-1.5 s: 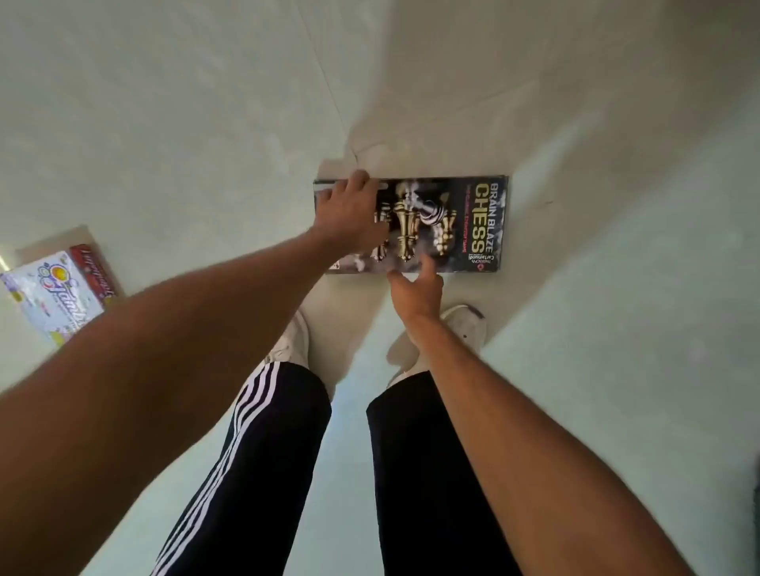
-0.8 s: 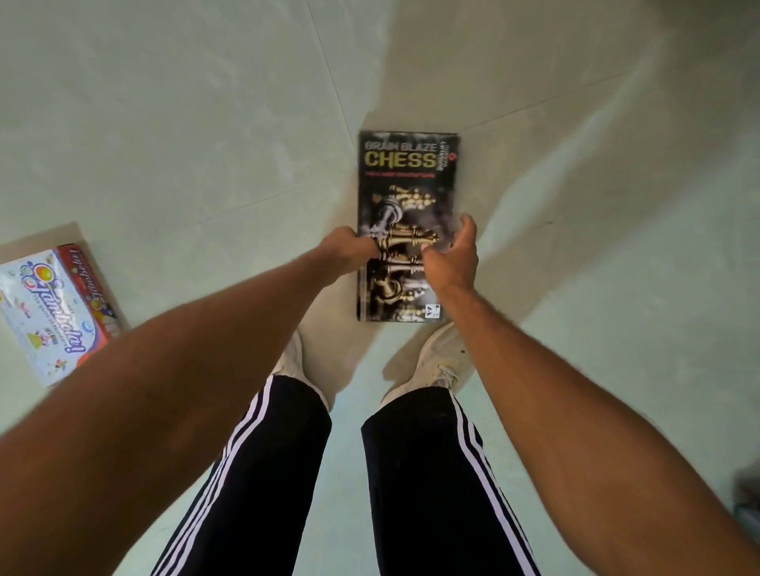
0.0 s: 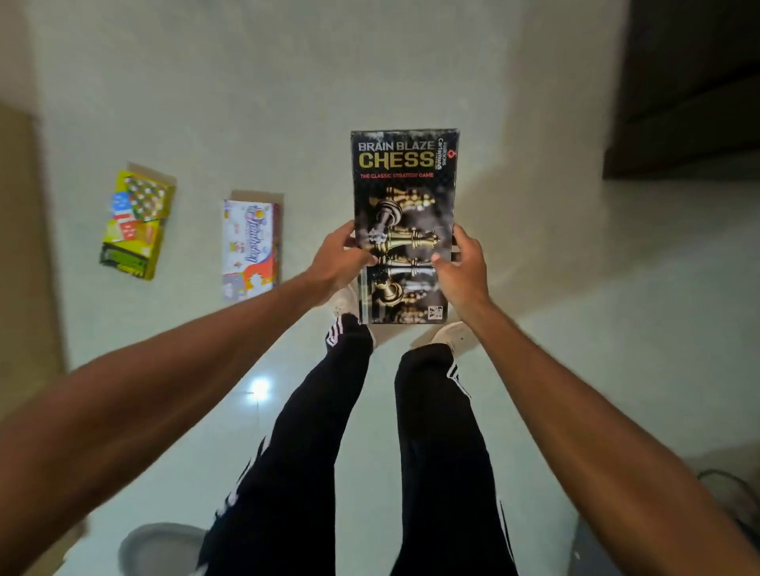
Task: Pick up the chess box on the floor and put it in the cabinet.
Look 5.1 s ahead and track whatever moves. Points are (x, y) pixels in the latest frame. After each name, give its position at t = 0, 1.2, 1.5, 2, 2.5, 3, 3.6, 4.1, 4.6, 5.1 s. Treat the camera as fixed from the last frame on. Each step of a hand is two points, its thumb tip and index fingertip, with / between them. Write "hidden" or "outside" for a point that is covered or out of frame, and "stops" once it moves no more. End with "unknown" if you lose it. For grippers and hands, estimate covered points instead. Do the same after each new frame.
black chess box: (404, 226) outside outside hidden hidden hidden hidden hidden hidden hidden
left hand: (372, 264)/(373, 229) outside outside unknown
right hand: (437, 256)/(454, 224) outside outside unknown

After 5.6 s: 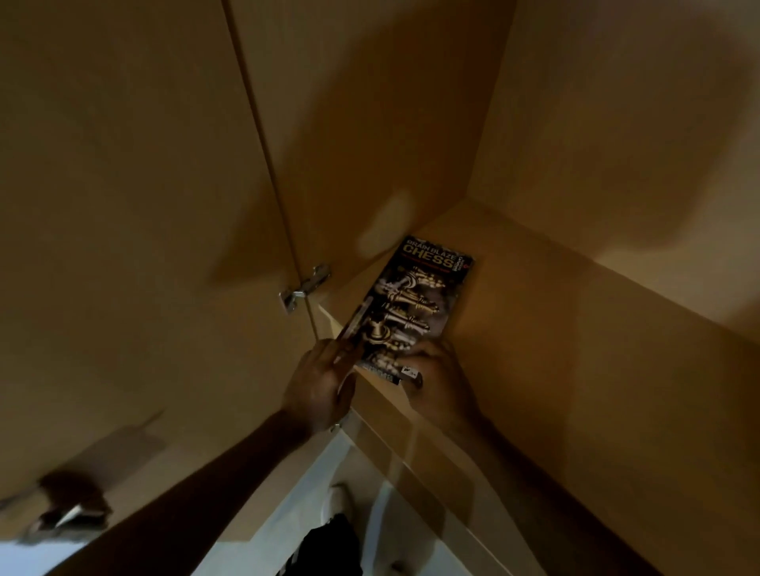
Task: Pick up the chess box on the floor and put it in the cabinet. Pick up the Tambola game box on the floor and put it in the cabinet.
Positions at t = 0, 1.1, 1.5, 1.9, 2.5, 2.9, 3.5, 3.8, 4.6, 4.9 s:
black chess box: (407, 305) (407, 278) (407, 278) hidden hidden hidden hidden hidden hidden hidden
left hand: (351, 379)/(359, 347) (314, 397)/(312, 372) outside outside unknown
right hand: (402, 380)/(397, 359) (374, 377)/(368, 360) outside/(217, 572) outside unknown

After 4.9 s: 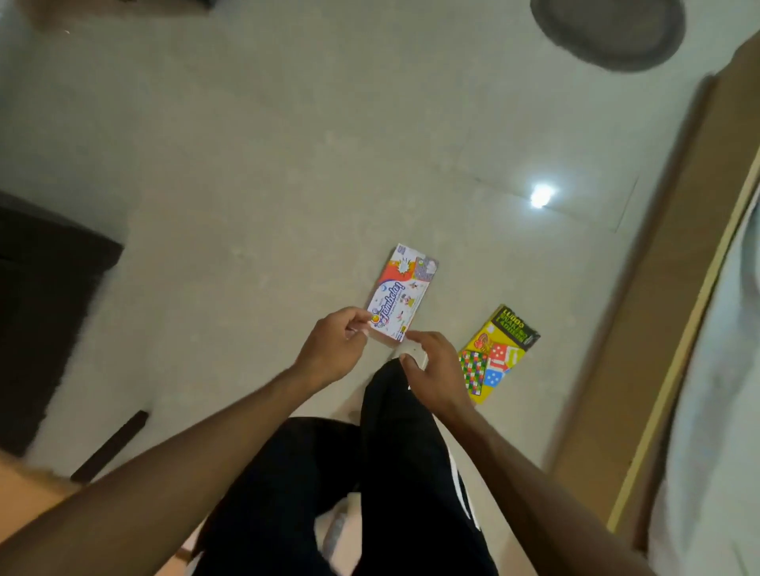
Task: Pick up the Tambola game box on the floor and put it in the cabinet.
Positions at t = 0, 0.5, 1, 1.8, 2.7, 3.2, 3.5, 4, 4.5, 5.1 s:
white Tambola game box: (400, 292) (402, 289) (409, 278) (522, 364) outside outside outside hidden hidden hidden
left hand: (363, 332)/(371, 321) (376, 296)/(375, 285) (384, 285)/(386, 274) (440, 343)/(492, 296) outside outside unknown
right hand: (404, 356)/(407, 335) (398, 306)/(405, 298) (402, 294)/(410, 283) (487, 422)/(538, 401) outside outside outside unknown

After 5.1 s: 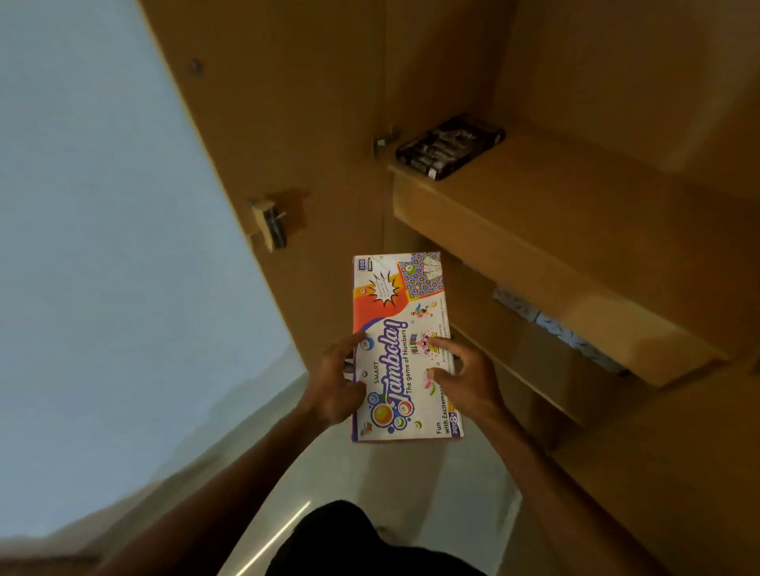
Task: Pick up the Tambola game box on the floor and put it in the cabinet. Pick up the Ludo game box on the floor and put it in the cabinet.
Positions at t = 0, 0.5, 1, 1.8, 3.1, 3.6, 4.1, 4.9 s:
white Tambola game box: (404, 344) (444, 165) (460, 105) (476, 92) (440, 129) hidden hidden hidden
left hand: (363, 384)/(364, 338) (412, 213)/(423, 182) (434, 145)/(438, 130) (422, 171)/(422, 135) (349, 330)/(336, 316) outside outside unknown
right hand: (431, 373)/(428, 342) (461, 217)/(465, 198) (464, 157)/(470, 141) (450, 161)/(447, 151) (363, 284)/(350, 282) outside outside unknown

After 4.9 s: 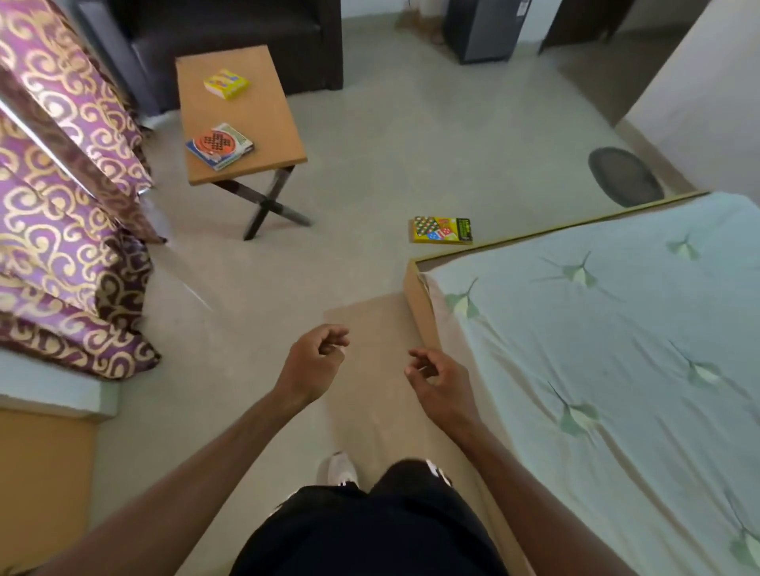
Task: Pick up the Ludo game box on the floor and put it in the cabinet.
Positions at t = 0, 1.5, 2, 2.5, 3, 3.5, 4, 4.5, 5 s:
yellow Ludo game box: (442, 229) (442, 229) (442, 229) (446, 226) (469, 180) (488, 103) (436, 103) (377, 169) (387, 336)
left hand: (340, 351)/(350, 334) (439, 96)/(447, 101) (445, 186)/(450, 192) (441, 215)/(446, 218) (462, 167)/(470, 170) (483, 85)/(497, 88) (440, 82)/(456, 76) (388, 129)/(392, 140) (409, 287)/(419, 316)
right hand: (408, 368)/(408, 352) (462, 117)/(467, 120) (444, 202)/(450, 207) (439, 226)/(443, 230) (460, 181)/(468, 187) (474, 100)/(485, 107) (419, 101)/(425, 108) (360, 170)/(362, 182) (363, 326)/(362, 351)

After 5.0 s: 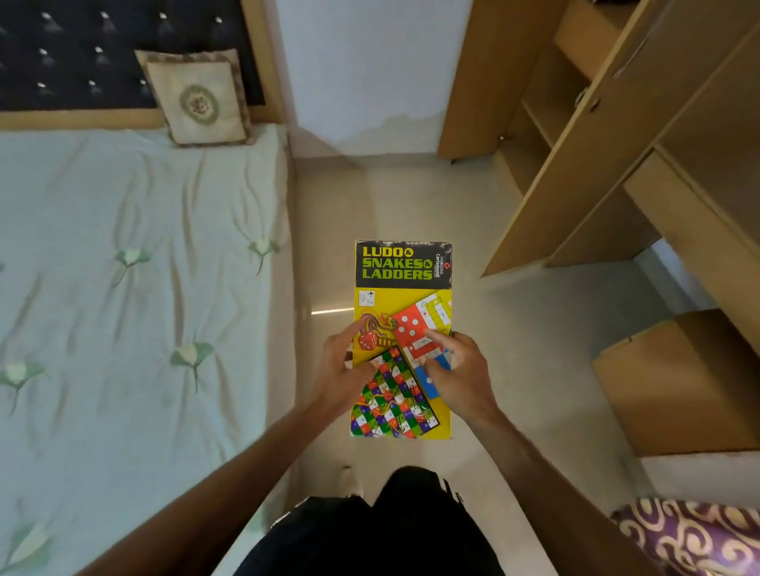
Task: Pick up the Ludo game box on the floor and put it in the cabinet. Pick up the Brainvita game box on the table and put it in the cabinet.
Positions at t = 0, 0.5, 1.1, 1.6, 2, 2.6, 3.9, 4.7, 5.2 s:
yellow Ludo game box: (403, 337) (436, 164) (463, 59) (546, 17) outside outside outside outside hidden
left hand: (379, 364)/(380, 318) (413, 185)/(410, 162) (444, 75)/(445, 63) (528, 28)/(535, 21) outside outside outside (533, 14)/(532, 10) (444, 42)/(440, 38)
right hand: (423, 359)/(426, 332) (447, 190)/(450, 175) (473, 88)/(476, 78) (548, 46)/(554, 40) (602, 5)/(608, 0) outside outside (555, 10)/(551, 9) (455, 38)/(448, 38)

